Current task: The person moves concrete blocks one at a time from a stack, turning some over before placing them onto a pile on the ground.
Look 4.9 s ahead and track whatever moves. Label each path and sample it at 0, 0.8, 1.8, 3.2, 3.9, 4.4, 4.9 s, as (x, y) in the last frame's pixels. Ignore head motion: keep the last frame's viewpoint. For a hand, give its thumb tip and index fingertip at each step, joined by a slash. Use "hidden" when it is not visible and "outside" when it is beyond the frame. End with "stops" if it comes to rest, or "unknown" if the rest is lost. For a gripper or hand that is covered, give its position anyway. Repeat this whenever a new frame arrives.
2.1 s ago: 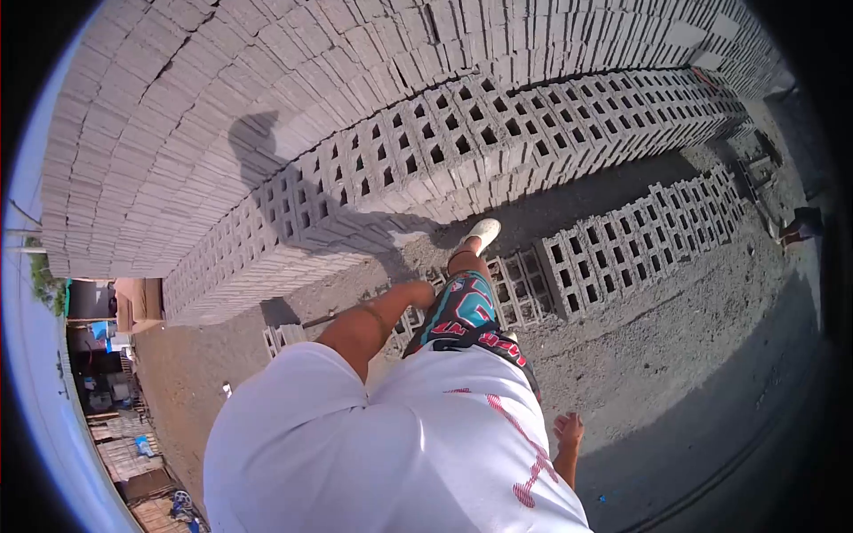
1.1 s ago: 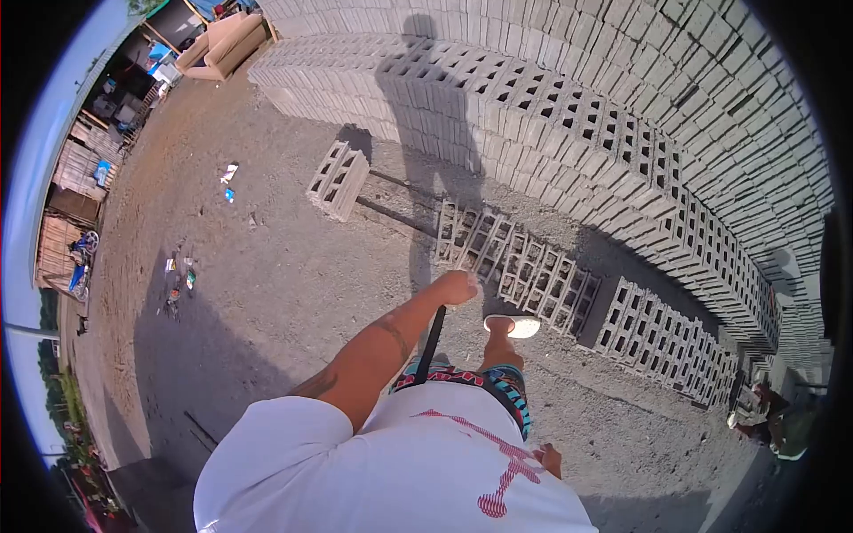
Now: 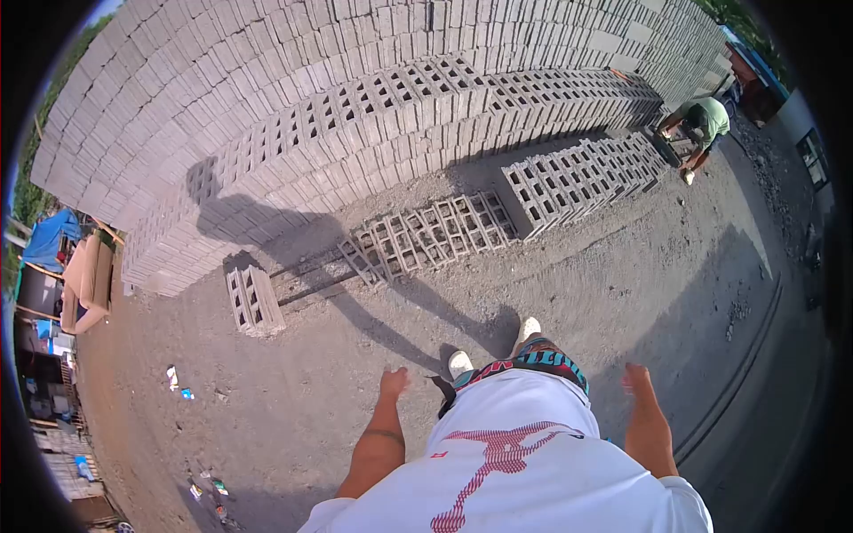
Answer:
pair of gray hollow concrete blocks: (533, 191) (533, 191) (533, 191) (529, 198) (553, 118) (514, 60) (504, 68)
left hand: (405, 369)/(392, 365) (467, 311)/(468, 311) (531, 159)/(530, 160) (516, 181)/(524, 184) (542, 99)/(545, 101) (504, 49)/(508, 52) (490, 58)/(500, 60)
right hand: (624, 365)/(622, 370) (607, 357)/(603, 362) (573, 195)/(574, 199) (538, 217)/(539, 215) (561, 132)/(569, 131) (519, 75)/(526, 77) (508, 82)/(516, 83)

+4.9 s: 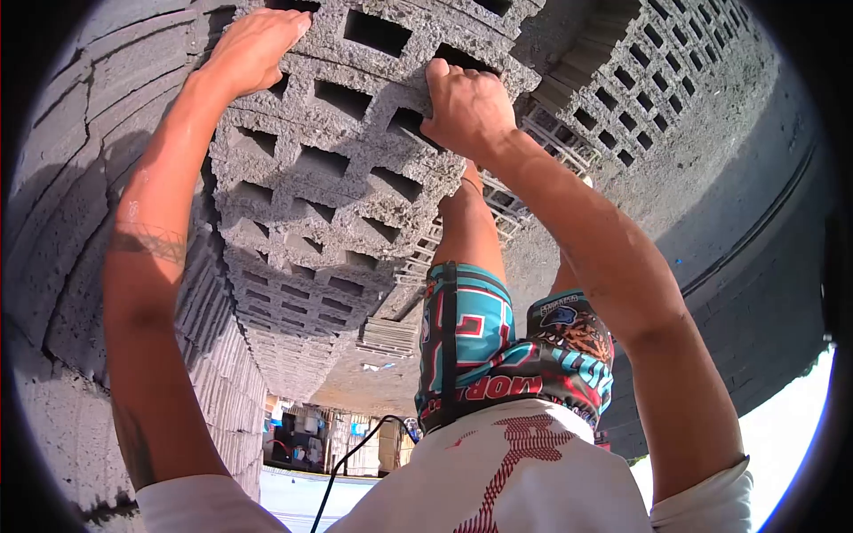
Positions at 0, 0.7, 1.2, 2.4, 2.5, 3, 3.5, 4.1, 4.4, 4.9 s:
pair of gray hollow concrete blocks: (360, 67) (372, 63) (385, 66) stops
left hand: (274, 55)/(304, 16) (273, 70)/(289, 26) (288, 64)/(297, 22) (394, 114)/(347, 95) (402, 108)/(355, 89) (542, 81)/(501, 16) (555, 75)/(525, 29) (592, 118)/(572, 91) (578, 117)/(553, 103) (568, 111)/(548, 106)
right hand: (430, 121)/(449, 85) (497, 275)/(502, 259) (564, 216)/(562, 204) (546, 252)/(536, 252) (545, 251)/(535, 250) (554, 249)/(543, 249) (608, 241)/(597, 234) (646, 181)/(641, 185) (620, 159)/(619, 162) (627, 162)/(626, 169)

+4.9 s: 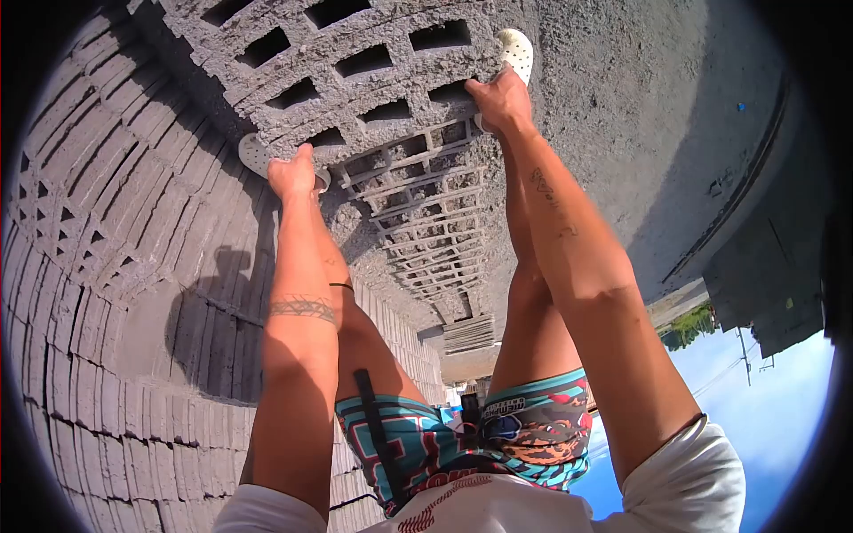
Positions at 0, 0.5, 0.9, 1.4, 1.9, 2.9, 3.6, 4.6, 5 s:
pair of gray hollow concrete blocks: (376, 85) (371, 89) (376, 89) (366, 164) (99, 425) (98, 348) (98, 344) (104, 339) (103, 330)
left hand: (309, 144)/(294, 161) (321, 144)/(298, 100) (315, 124)/(310, 102) (275, 210)/(274, 174) (85, 433)/(71, 427) (92, 376)/(85, 371) (89, 375)/(78, 355) stops
right hand: (471, 85)/(496, 86) (451, 74)/(433, 47) (444, 63)/(427, 47) (465, 162)/(441, 120) (159, 489)/(118, 483) (111, 381)/(88, 357) (106, 380)/(90, 358) (97, 371)/(86, 357) (103, 374)/(84, 354)

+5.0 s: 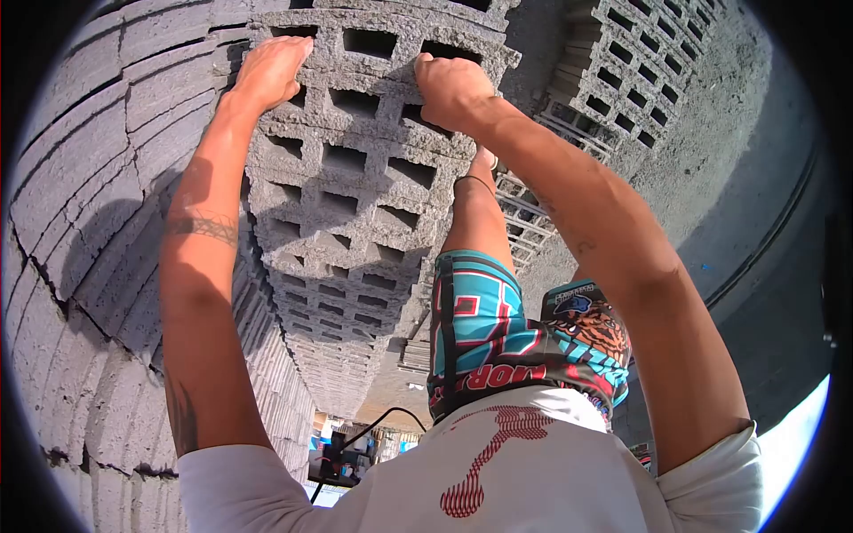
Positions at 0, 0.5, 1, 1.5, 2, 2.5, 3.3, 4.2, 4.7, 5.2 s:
pair of gray hollow concrete blocks: (363, 72) (362, 73) (343, 91) stops
pair of gray hollow concrete blocks: (630, 109) (630, 109) (630, 109) (630, 109) (630, 109) (630, 109) (630, 109) (623, 113) (621, 118) (680, 139)
left hand: (291, 74)/(309, 38) (293, 62)/(310, 38) (362, 132)/(347, 102) (531, 286)/(517, 279) (655, 338)/(652, 324) (629, 277)/(624, 264) (705, 160)/(692, 138) (608, 94)/(611, 88) (605, 103)/(612, 94) (661, 101)/(667, 96)
right hand: (433, 99)/(432, 66) (426, 105)/(435, 74) (578, 226)/(580, 206) (667, 334)/(662, 330) (666, 339)/(660, 334) (678, 324)/(671, 316) (738, 266)/(735, 256) (652, 124)/(650, 118) (656, 132)/(653, 120) (715, 175)/(721, 159)

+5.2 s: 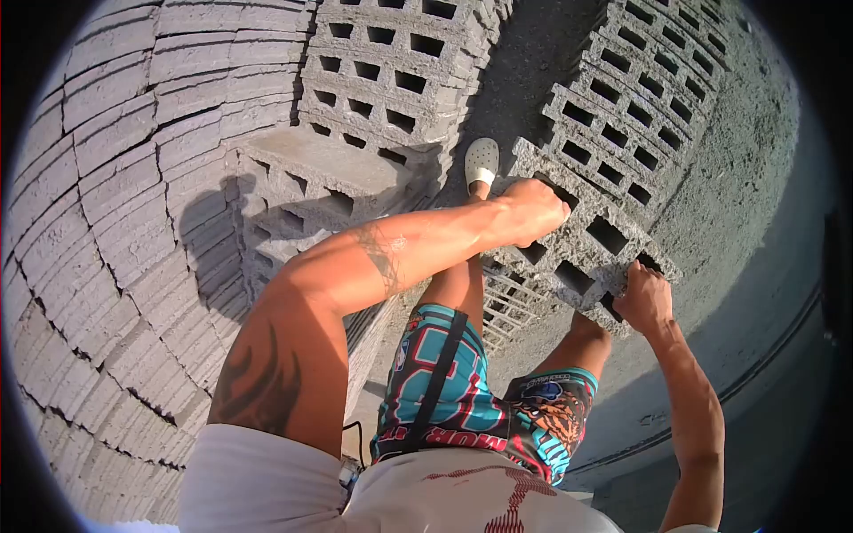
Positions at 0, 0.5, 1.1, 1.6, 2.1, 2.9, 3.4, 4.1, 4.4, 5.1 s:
pair of gray hollow concrete blocks: (589, 253) (389, 97) (305, 118) (311, 118) (290, 126) stops
left hand: (529, 220)/(545, 212) (316, 83)/(330, 68) (260, 117)/(262, 105) (266, 113)/(279, 84) (378, 162)/(371, 132) (504, 365)/(499, 339) (477, 237)/(466, 217) (566, 115)/(533, 102) (564, 111)/(534, 102) (577, 120)/(540, 105)
right hand: (622, 295)/(634, 276) (456, 158)/(474, 119) (339, 149)/(352, 119) (340, 142)/(350, 115) (624, 355)/(624, 357) (653, 400)/(647, 393) (665, 349)/(660, 344) (650, 171)/(653, 183) (650, 166)/(655, 188) (656, 175)/(658, 195)

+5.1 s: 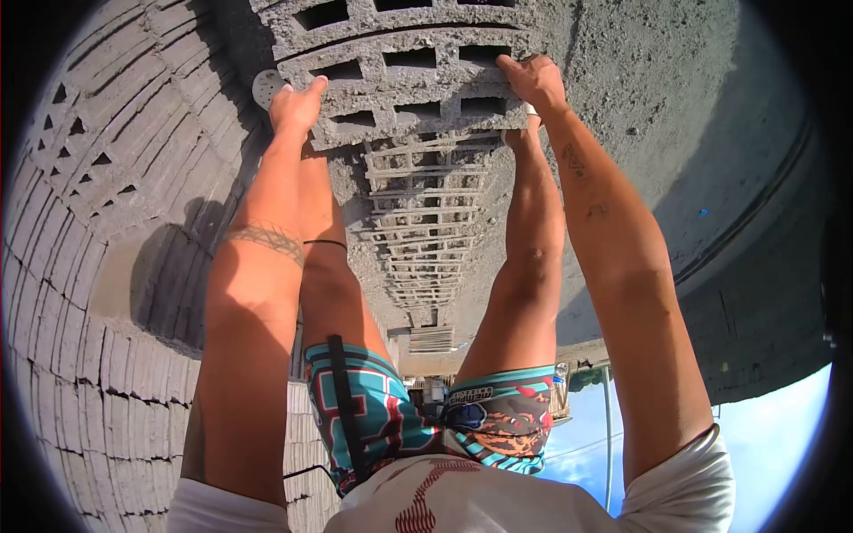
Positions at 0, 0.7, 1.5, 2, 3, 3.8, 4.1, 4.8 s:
pair of gray hollow concrete blocks: (414, 84) (411, 85) (416, 89) (303, 259) (72, 311) (72, 303) (67, 326) (67, 326)
left hand: (328, 78)/(286, 90) (355, 110)/(349, 76) (347, 106)/(352, 86) (211, 259)/(219, 238) (63, 305)/(60, 299) (71, 303)/(58, 286) (70, 318)/(54, 304) (214, 430)/(177, 394)
right hand: (498, 58)/(523, 78) (483, 82)/(477, 66) (483, 88)/(473, 65) (425, 330)/(441, 286) (88, 331)/(74, 308) (79, 320)/(68, 296) (156, 394)/(150, 361) (704, 336)/(693, 312)

